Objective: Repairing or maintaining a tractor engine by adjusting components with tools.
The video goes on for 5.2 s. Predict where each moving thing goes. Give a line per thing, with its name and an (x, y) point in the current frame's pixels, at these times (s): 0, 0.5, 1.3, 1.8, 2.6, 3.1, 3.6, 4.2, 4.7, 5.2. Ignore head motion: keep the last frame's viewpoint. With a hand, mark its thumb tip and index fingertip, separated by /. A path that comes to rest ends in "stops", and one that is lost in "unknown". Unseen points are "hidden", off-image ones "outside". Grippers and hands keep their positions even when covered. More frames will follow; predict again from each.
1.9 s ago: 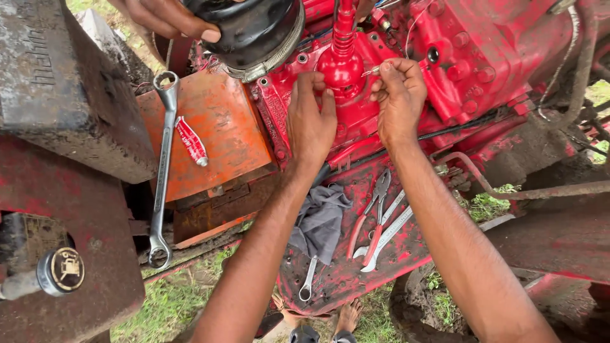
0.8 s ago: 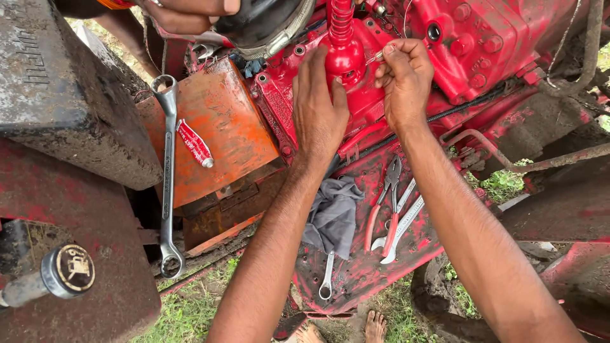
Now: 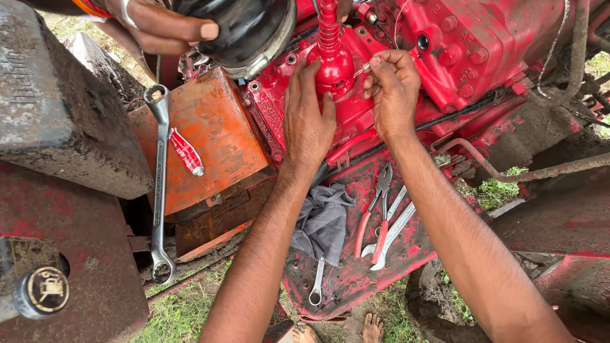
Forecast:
small metal pin: (362, 70) (363, 68) (356, 76) (339, 77) (340, 78) (341, 78) (342, 79) (339, 80) (339, 84) (332, 80)
left hand: (327, 95)/(314, 59) (334, 97)/(309, 51) (351, 91)/(347, 76) (339, 85)/(332, 89) (340, 88)/(335, 89) (339, 87)/(333, 89) (340, 88)/(334, 88) (338, 89)/(333, 90) (338, 90)/(333, 91) (332, 91)/(329, 80)
right hand: (377, 59)/(380, 59) (378, 56)/(381, 56) (376, 62)/(378, 60) outside outside outside outside outside outside unknown

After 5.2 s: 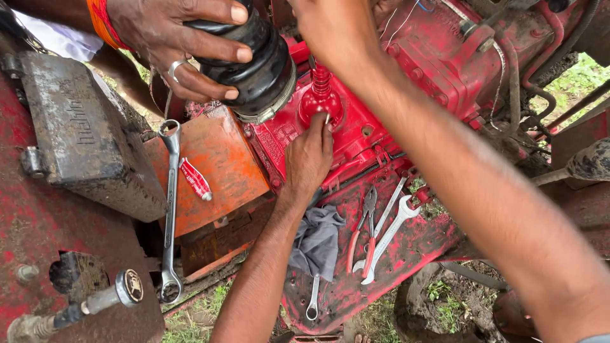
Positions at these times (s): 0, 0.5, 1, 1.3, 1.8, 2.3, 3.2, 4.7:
small metal pin: (327, 119) hidden hidden hidden hidden hidden (325, 137) (347, 107)
left hand: (328, 128)/(324, 120) (296, 114)/(298, 117) (311, 66)/(313, 65) (317, 55)/(320, 54) (323, 67)/(326, 65) (320, 79)/(321, 77) (318, 149)/(314, 134) (304, 120)/(283, 102)

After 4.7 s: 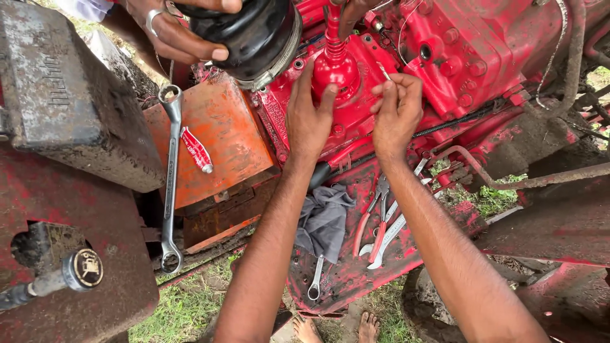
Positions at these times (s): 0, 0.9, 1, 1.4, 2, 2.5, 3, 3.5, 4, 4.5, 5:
small metal pin: (384, 72) (342, 70) (337, 70) (372, 27) (364, 16) hidden hidden hidden hidden hidden hidden
red-handled pliers: (377, 208) (377, 208) (377, 208) (377, 208) (377, 208) (377, 208) (377, 208) (377, 208) (395, 196) (411, 165) (404, 113)
left hand: (330, 85)/(308, 61) (305, 80)/(307, 71) (317, 73)/(322, 68) (309, 65)/(312, 57) (313, 68)/(316, 62) (312, 67)/(312, 61) (313, 69)/(310, 61) (316, 68)/(308, 60) (358, 81)/(365, 65) (427, 122)/(406, 103) (435, 87)/(403, 84)
right hand: (389, 82)/(389, 81) (378, 71)/(377, 66) (347, 76)/(344, 70) (383, 45)/(378, 37) (373, 15)/(367, 12) (368, 4)/(368, 7) outside/(341, 7) (364, 3)/(363, 28) (370, 219)/(409, 186) (407, 186)/(412, 165) (395, 155)/(423, 108)

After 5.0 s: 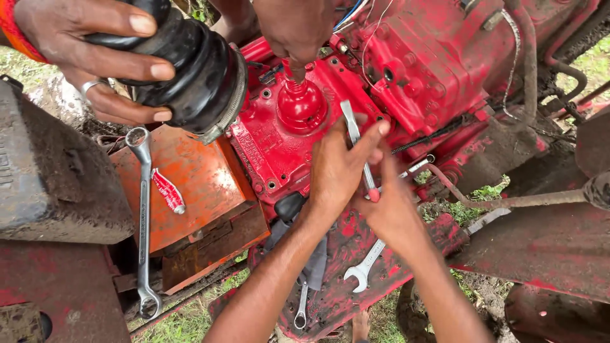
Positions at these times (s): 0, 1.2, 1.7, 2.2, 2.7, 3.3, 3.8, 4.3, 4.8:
red-handled pliers: (360, 152) (340, 80) (330, 88) (324, 92) (351, 62) (349, 63) (344, 197) (360, 241) (383, 264)
grey cloth rag: (310, 257) (310, 257) (310, 257) (310, 257) (310, 257) (310, 257) (310, 257) (309, 235) (316, 267)
left hand: (386, 127)/(362, 120) (298, 117)/(277, 90) (294, 121)/(277, 88) (292, 121)/(275, 86) (290, 121)/(275, 88) (289, 125)/(274, 90) (292, 126)/(278, 96) (308, 250)/(305, 231) (285, 339)/(283, 314)
right hand: (362, 186)/(381, 143) (341, 118)/(336, 104) (328, 122)/(327, 112) (333, 125)/(328, 118) (337, 108)/(338, 103) (339, 106)/(338, 102) (328, 221)/(318, 211) (340, 263)/(361, 235) (357, 285)/(371, 264)

